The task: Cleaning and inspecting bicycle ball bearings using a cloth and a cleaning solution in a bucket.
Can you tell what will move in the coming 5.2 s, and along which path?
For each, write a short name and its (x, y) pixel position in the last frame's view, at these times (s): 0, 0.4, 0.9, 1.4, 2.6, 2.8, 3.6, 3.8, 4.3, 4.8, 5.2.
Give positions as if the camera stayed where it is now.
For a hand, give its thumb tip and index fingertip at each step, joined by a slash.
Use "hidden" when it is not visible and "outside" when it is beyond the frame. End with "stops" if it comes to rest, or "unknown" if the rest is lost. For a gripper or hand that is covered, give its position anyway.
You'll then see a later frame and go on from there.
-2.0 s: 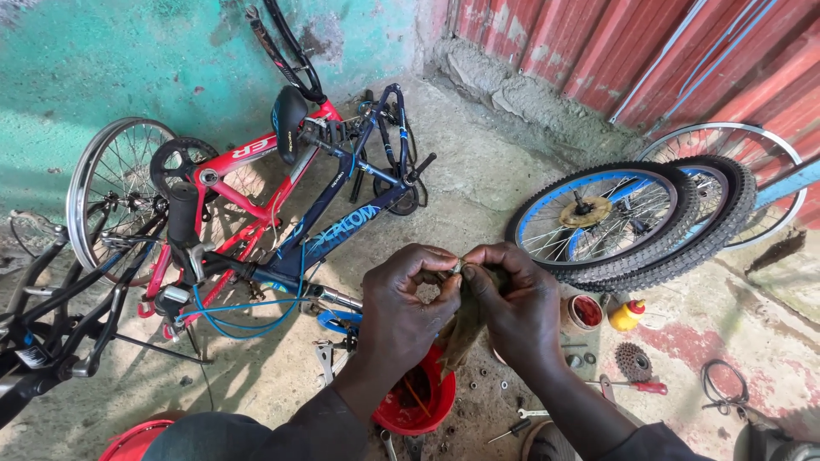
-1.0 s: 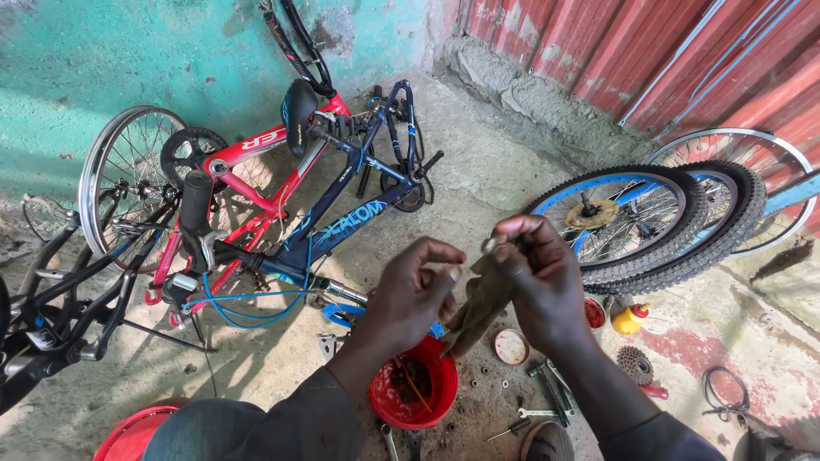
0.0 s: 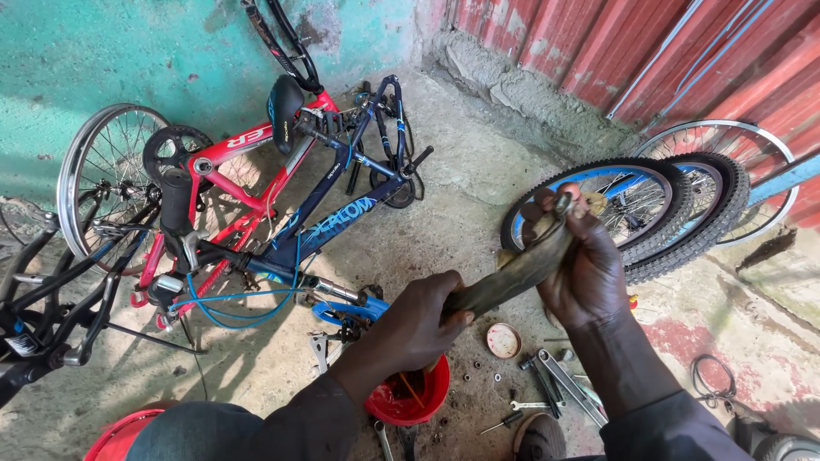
dirty olive-green cloth: (510, 275) (510, 276) (455, 272) (453, 284) (447, 297) (441, 287) (448, 290) (451, 287) (456, 270) (445, 284) (425, 259)
small metal bearing cone: (564, 202) (616, 184) (504, 226) (453, 245) (449, 255) (452, 249) (451, 251) (449, 249) (438, 242) (451, 253) (411, 219)
left hand: (465, 315)/(460, 302) (426, 309)/(431, 304) (419, 240)/(435, 249) (455, 256)/(450, 249) (448, 262)/(445, 259) (447, 258)/(443, 249) (449, 257)/(444, 258) (448, 254)/(449, 255) (438, 250)/(440, 249) (455, 260)/(449, 261) (412, 219)/(416, 224)
right hand: (567, 214)/(561, 201) (611, 200)/(616, 182) (510, 235)/(508, 218) (453, 255)/(460, 245) (458, 256)/(458, 250) (451, 258)/(452, 253) (460, 251)/(459, 248) (473, 247)/(471, 239) (501, 233)/(501, 207) (478, 245)/(473, 222) (467, 253)/(461, 245)

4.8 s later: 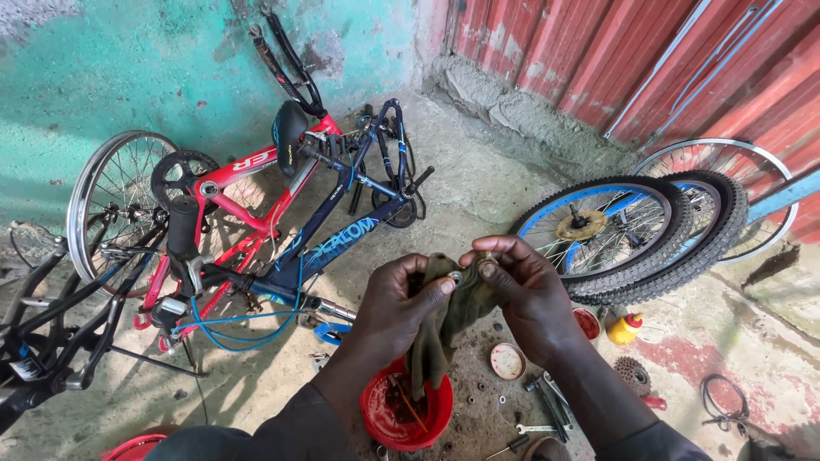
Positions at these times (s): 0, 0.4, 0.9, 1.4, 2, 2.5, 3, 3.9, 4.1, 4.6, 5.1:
dirty olive-green cloth: (448, 307) (428, 282) (426, 285) (450, 315) (453, 311) (448, 309) (452, 313) (453, 305) (457, 300) (442, 307) (436, 307)
small metal bearing cone: (454, 277) (414, 243) (382, 237) (440, 262) (452, 268) (451, 278) (455, 271) (440, 277) (442, 280) (440, 279) (441, 273)
left hand: (458, 283)/(452, 284) (415, 244)/(419, 249) (382, 234)/(382, 247) (449, 269)/(442, 269) (457, 277)/(442, 276) (453, 286)/(438, 290) (459, 277)/(446, 268) (441, 280)/(439, 281) (442, 275)/(443, 277) stops
right hand: (480, 267)/(475, 245) (469, 276)/(464, 267) (510, 258)/(510, 256) (468, 277)/(470, 268) (455, 278)/(458, 272) (460, 280)/(457, 276) (459, 276)/(462, 269) (495, 261)/(494, 256) (505, 255)/(508, 245) (458, 287)/(464, 252) (473, 267)/(471, 264)

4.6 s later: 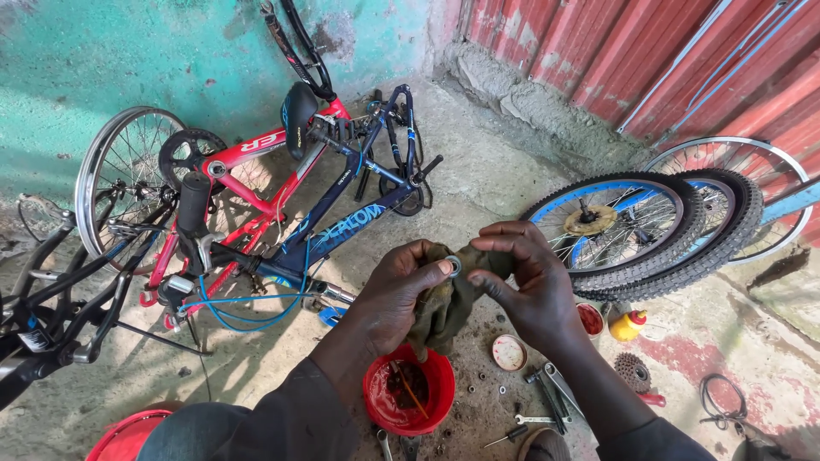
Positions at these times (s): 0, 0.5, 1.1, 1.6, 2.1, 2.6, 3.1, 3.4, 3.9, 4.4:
dirty olive-green cloth: (452, 295) (447, 294) (454, 293) (454, 307) (456, 302) (466, 302) (466, 306) (462, 299) stops
small metal bearing cone: (451, 266) (453, 261) (452, 251) (461, 254) (465, 256) (471, 260) (471, 263) (470, 259) (464, 255) (459, 259)
left hand: (452, 262)/(453, 263) (455, 259)/(452, 261) (457, 254)/(452, 258) (465, 258)/(466, 256) (472, 266)/(473, 257) (471, 272)/(468, 265) (471, 273)/(467, 268) (472, 270)/(462, 262) (465, 267)/(458, 261) (456, 270)/(455, 268)
right hand: (469, 275)/(477, 240) (486, 256)/(484, 253) (491, 252)/(492, 250) (472, 265)/(476, 261) (471, 268)/(471, 269) (477, 264)/(478, 266) (484, 259)/(486, 259) (479, 264)/(479, 257) (477, 261)/(476, 254) (472, 261)/(469, 253)

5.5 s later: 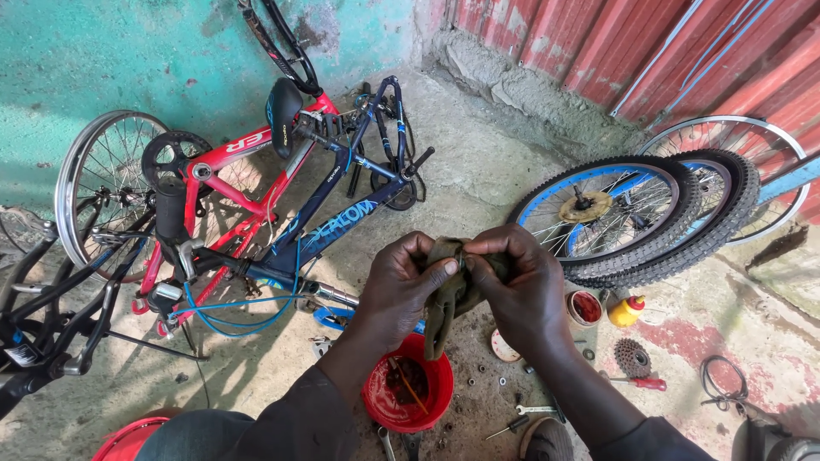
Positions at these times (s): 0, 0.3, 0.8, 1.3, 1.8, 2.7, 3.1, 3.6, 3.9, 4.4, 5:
dirty olive-green cloth: (452, 291) (449, 300) (443, 297) (447, 292) (448, 299) (443, 302) (463, 310) (444, 304) (445, 320) (453, 296) (450, 305)
small metal bearing cone: (459, 257) (453, 256) (449, 254) (451, 255) (454, 262) (453, 266) (465, 268) (450, 272) (451, 276) (453, 272) (456, 266)
left hand: (456, 262)/(448, 266) (451, 251)/(446, 262) (437, 249)/(438, 253) (440, 251)/(448, 248) (453, 253)/(451, 263) (449, 262)/(436, 272) (463, 283)/(440, 284) (448, 255)/(444, 262) (447, 265)/(447, 268) (461, 284)/(449, 275) (451, 269)/(454, 260)
right hand: (470, 257)/(469, 249) (459, 266)/(455, 265) (470, 269)/(468, 262) (474, 260)/(474, 245) (460, 269)/(462, 258) (458, 270)/(459, 267) (471, 275)/(471, 284) (459, 274)/(456, 267) (458, 276)/(459, 265) (461, 283)/(462, 286) (477, 271)/(479, 266)

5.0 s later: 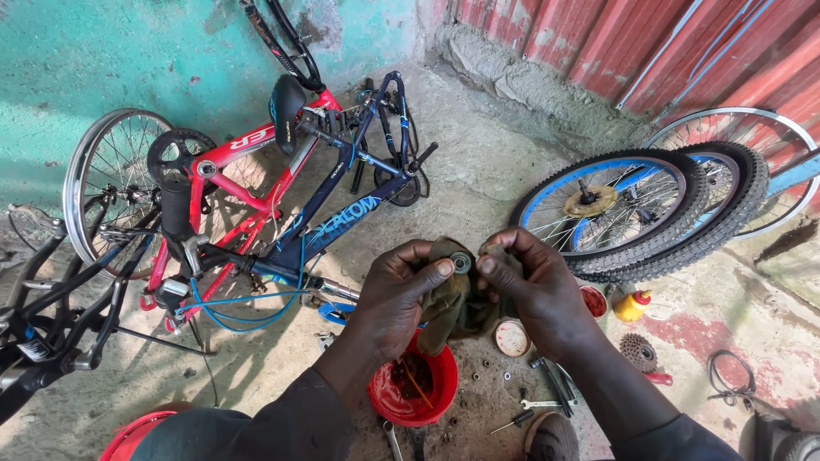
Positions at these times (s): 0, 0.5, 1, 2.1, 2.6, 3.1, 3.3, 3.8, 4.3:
small metal bearing cone: (460, 262) (461, 263) (483, 251) (465, 258) (463, 257) (461, 263) (461, 260) (460, 273) (462, 257)
left hand: (455, 265)/(459, 256) (456, 260)/(458, 256) (439, 269)/(450, 272) (469, 270)/(466, 240) (465, 268)/(461, 243) (460, 270)/(462, 242) (462, 267)/(468, 248) (460, 278)/(460, 267) (461, 265)/(459, 252)
right hand: (482, 267)/(483, 262) (468, 272)/(463, 254) (492, 254)/(482, 246) (486, 252)/(482, 238) (473, 261)/(472, 254) (468, 263)/(468, 256) (471, 262)/(470, 255) (469, 275)/(470, 268) (470, 266)/(473, 265)

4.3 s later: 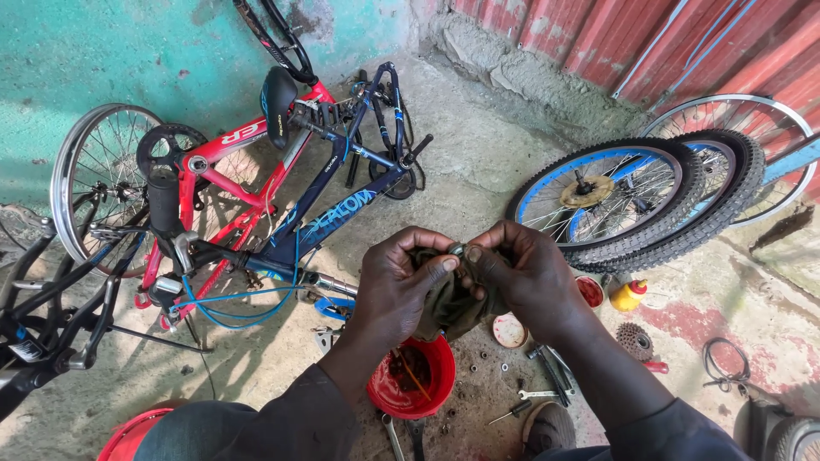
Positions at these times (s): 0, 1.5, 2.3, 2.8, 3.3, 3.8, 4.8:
dirty olive-green cloth: (452, 297) (434, 283) (423, 284) (424, 275) (414, 279) (421, 280) (489, 306)
small metal bearing cone: (456, 250) (415, 218) (386, 200) (390, 207) (383, 203) (383, 202) (450, 248)
left hand: (456, 257)/(453, 245) (406, 224)/(415, 220) (380, 210)/(386, 215) (384, 211)/(387, 218) (378, 210)/(382, 221) (378, 209)/(383, 219) (449, 255)/(449, 250)
right hand: (465, 258)/(467, 258) (480, 259)/(475, 258) (469, 276)/(471, 276) (467, 274)/(467, 247) (469, 260)/(468, 254) (476, 252)/(464, 256) (479, 246)/(477, 241)

